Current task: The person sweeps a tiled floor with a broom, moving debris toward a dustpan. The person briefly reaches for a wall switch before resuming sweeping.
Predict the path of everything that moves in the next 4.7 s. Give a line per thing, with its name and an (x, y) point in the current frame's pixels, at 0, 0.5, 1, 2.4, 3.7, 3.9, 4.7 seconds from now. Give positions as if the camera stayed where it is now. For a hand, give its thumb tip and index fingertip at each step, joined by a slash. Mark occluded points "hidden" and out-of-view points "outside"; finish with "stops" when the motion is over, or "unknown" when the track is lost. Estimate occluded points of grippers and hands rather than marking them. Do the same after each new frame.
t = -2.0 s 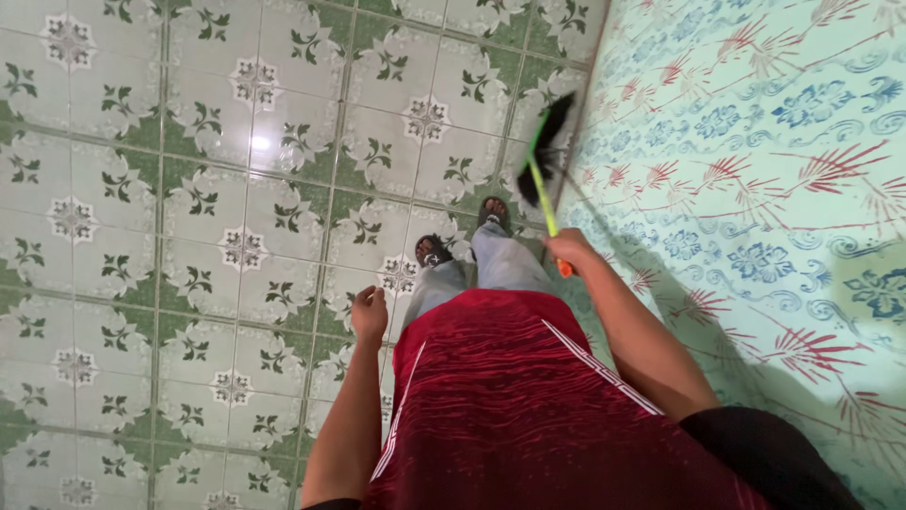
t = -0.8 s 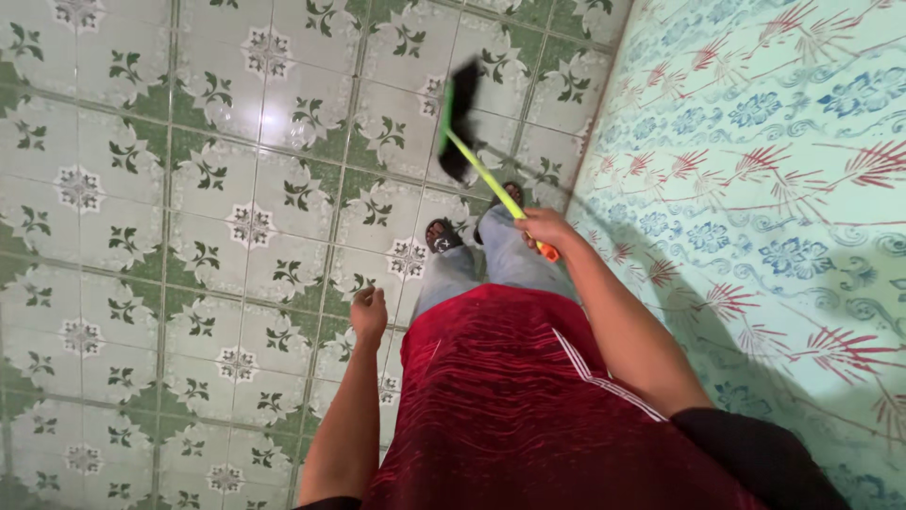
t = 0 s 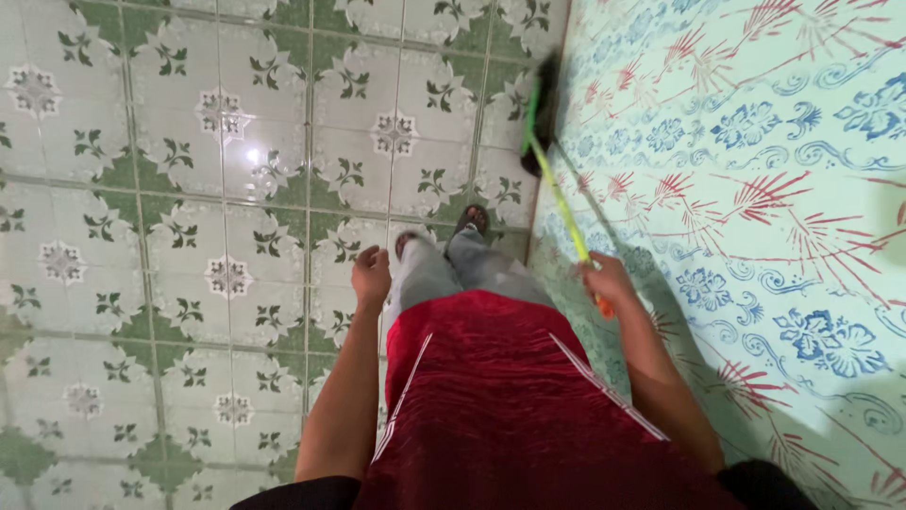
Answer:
broom with yellow-green handle and black bristles: (555, 188) (520, 171) (422, 131) (445, 131) (518, 158) (503, 158) (438, 82)
left hand: (382, 252)/(375, 249) (370, 273)/(360, 273) (349, 235)/(342, 235) (343, 241)/(335, 244) (344, 224)/(337, 226) (347, 229)/(341, 231) (346, 209)/(338, 211)
right hand: (578, 267)/(585, 257) (525, 223)/(528, 231) (487, 199)/(487, 184) (473, 191)/(474, 191) (543, 225)/(541, 227) (517, 216)/(516, 221) (511, 180)/(513, 162)

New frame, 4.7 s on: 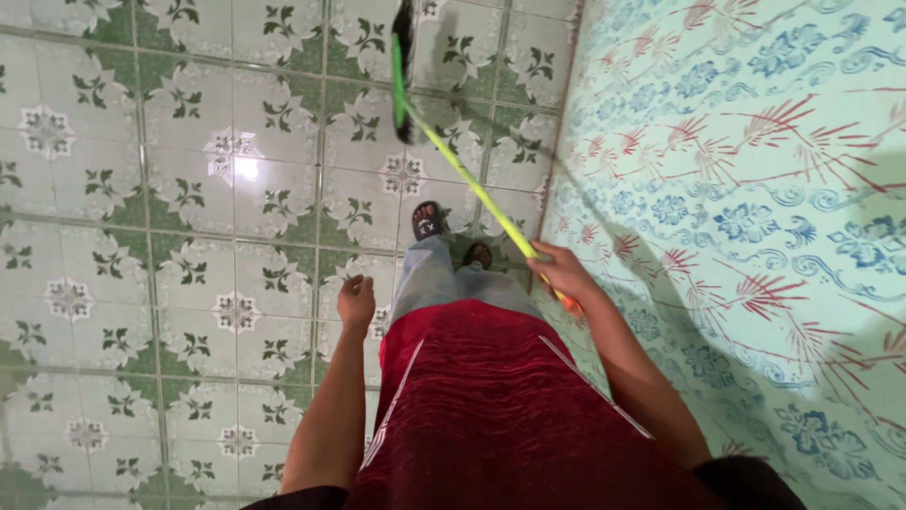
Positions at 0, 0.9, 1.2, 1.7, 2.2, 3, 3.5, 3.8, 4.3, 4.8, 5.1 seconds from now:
broom with yellow-green handle and black bristles: (462, 170) (484, 183) (421, 167) (523, 131) (571, 111) (459, 85) (576, 105) (569, 116) (465, 102) (501, 89) (578, 111)
left hand: (369, 278)/(360, 277) (355, 261)/(348, 260) (342, 257)/(336, 256) (353, 234)/(347, 233) (369, 214)/(362, 217) (371, 220)/(363, 223) (386, 194)/(377, 195) (371, 206)/(363, 208) (376, 233)/(369, 235) (379, 208)/(371, 210) (389, 196)/(380, 197)
right hand: (529, 263)/(530, 242) (494, 239)/(496, 245) (466, 232)/(466, 221) (562, 235)/(570, 211) (585, 170)/(583, 175) (533, 158)/(524, 147) (607, 191)/(610, 184) (585, 172)/(581, 178) (508, 158)/(510, 167) (572, 180)/(570, 164) (605, 186)/(606, 179)

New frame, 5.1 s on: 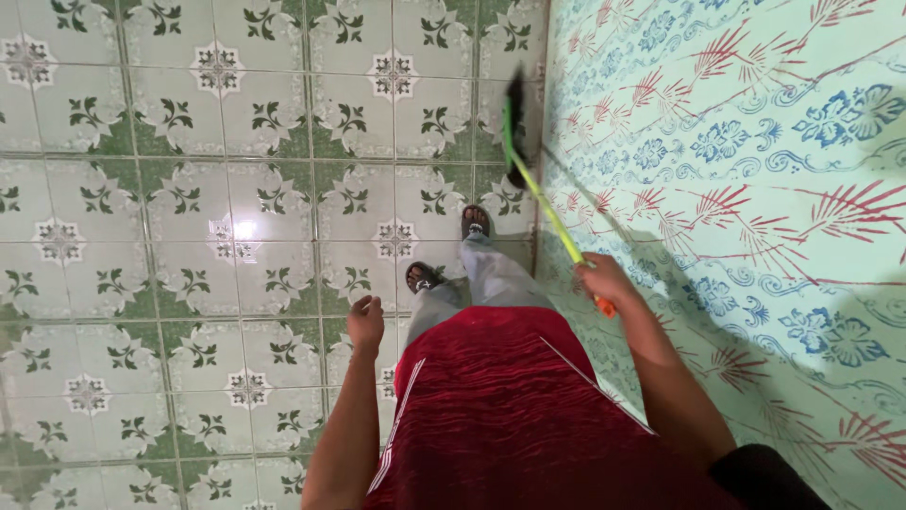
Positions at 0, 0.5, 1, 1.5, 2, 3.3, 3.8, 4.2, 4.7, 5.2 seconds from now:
broom with yellow-green handle and black bristles: (542, 200) (520, 205) (409, 217) (506, 206) (524, 198) (561, 150) (508, 119) (423, 115) (498, 88) (558, 109)
left hand: (377, 295)/(369, 294) (358, 325)/(353, 324) (344, 341)/(340, 340) (352, 327)/(346, 326) (358, 316)/(352, 316) (403, 243)/(392, 244) (362, 210)/(354, 214) (360, 221)/(354, 227) (380, 202)/(370, 206) (373, 198)/(363, 203)
right hand: (576, 268)/(577, 257) (538, 248)/(538, 254) (467, 260)/(466, 260) (563, 286)/(565, 269) (546, 246)/(547, 254) (588, 215)/(582, 217) (534, 170)/(535, 181) (479, 155)/(477, 160) (562, 176)/(558, 162) (590, 166)/(584, 170)

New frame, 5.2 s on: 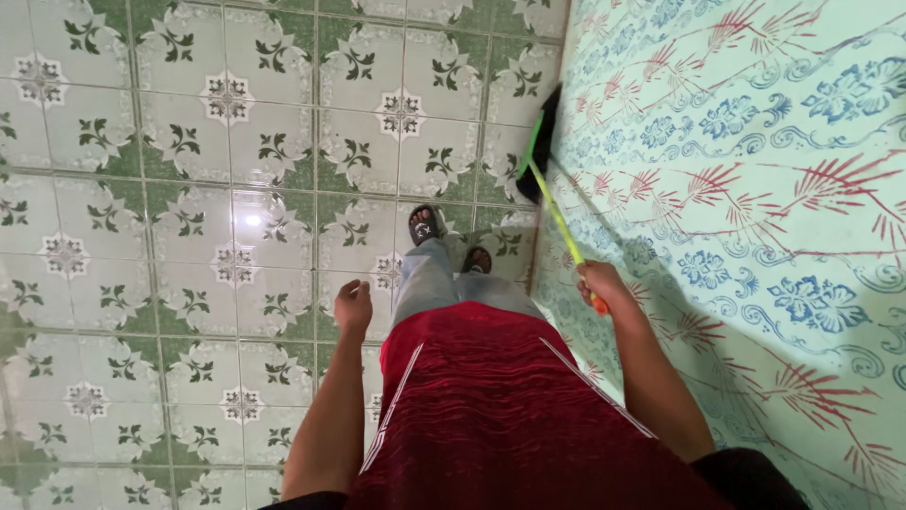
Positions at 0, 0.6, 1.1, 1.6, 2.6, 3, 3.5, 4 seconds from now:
broom with yellow-green handle and black bristles: (552, 207) (429, 199) (468, 193) (554, 205) (436, 175) (532, 182) (488, 176) (412, 156)
left hand: (367, 281)/(358, 280) (361, 288)/(354, 287) (369, 283)/(361, 282) (379, 269)/(369, 266) (347, 267)/(341, 267) (357, 245)/(349, 245) (330, 243)/(322, 243) (326, 241)/(321, 242)
right hand: (578, 267)/(573, 267) (476, 244)/(472, 244) (532, 281)/(530, 263) (571, 260)/(573, 255) (508, 260)/(507, 240) (564, 263)/(565, 252) (502, 231)/(500, 234) (478, 224)/(478, 212)

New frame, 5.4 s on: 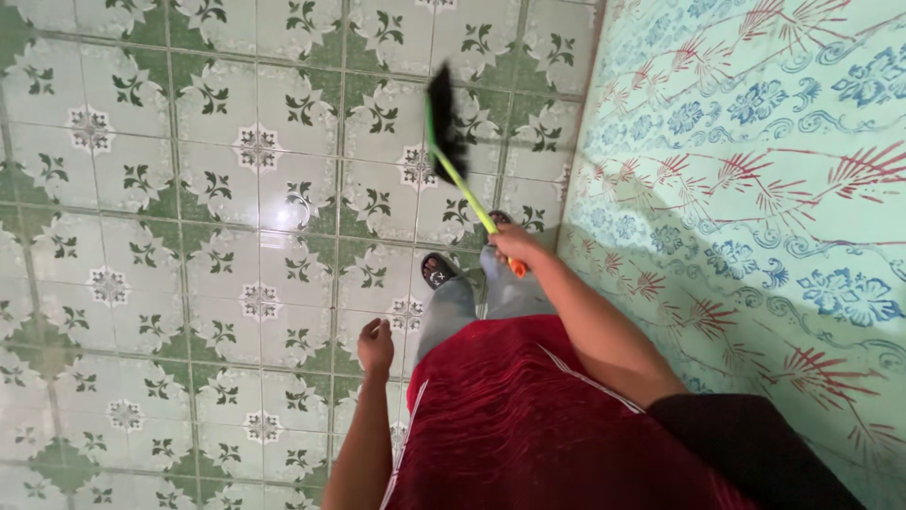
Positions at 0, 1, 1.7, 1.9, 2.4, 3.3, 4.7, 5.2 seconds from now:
broom with yellow-green handle and black bristles: (466, 191) (560, 229) (442, 245) (448, 244) (568, 237) (453, 251) (492, 237) (458, 205)
left hand: (387, 317)/(379, 316) (384, 305)/(376, 301) (372, 330)/(365, 326) (374, 320)/(366, 317) (385, 312)/(378, 309) (369, 334)/(363, 331) (377, 329)/(370, 326) (385, 314)/(377, 312)
right hand: (489, 236)/(485, 233) (578, 296)/(579, 305) (492, 294)/(490, 288) (533, 325)/(533, 310) (597, 314)/(597, 311) (486, 301)/(487, 305) (515, 288)/(516, 294) (511, 249)/(510, 243)

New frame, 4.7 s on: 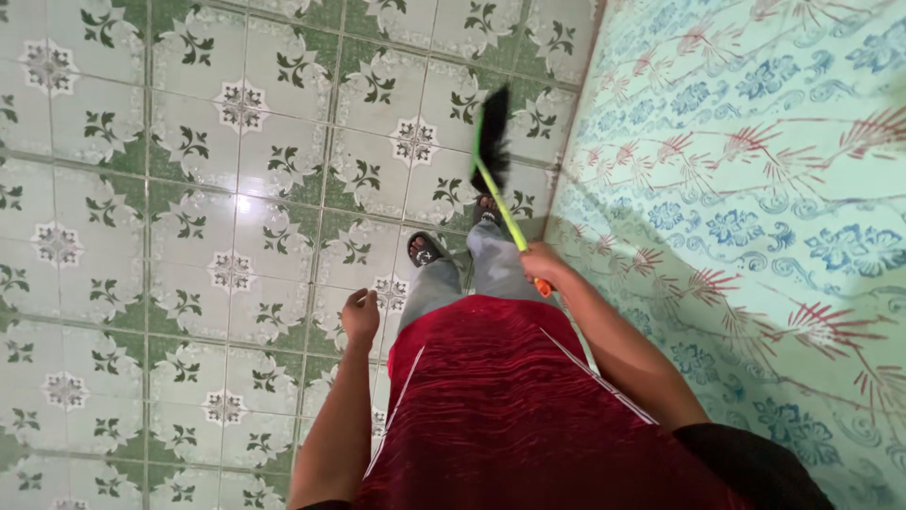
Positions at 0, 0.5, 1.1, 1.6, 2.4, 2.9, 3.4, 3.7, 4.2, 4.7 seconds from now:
broom with yellow-green handle and black bristles: (500, 203) (469, 166) (492, 192) (509, 141) (602, 123) (502, 98) (533, 75) (609, 99) (581, 109) (481, 91)
left hand: (374, 290)/(365, 289) (384, 274)/(374, 274) (395, 281)/(385, 282) (425, 251)/(414, 253) (422, 195)/(410, 196) (401, 197)/(390, 200) (412, 172)/(401, 175) (424, 162)/(412, 164) (407, 176)/(396, 178) (398, 176)/(387, 179)
right hand: (520, 255)/(519, 263) (519, 214)/(517, 209) (531, 241)/(524, 243) (579, 212)/(575, 199) (616, 174)/(612, 182) (528, 147)/(527, 157) (604, 168)/(598, 159) (640, 179)/(633, 188) (586, 161)/(584, 173) (526, 147)/(524, 143)

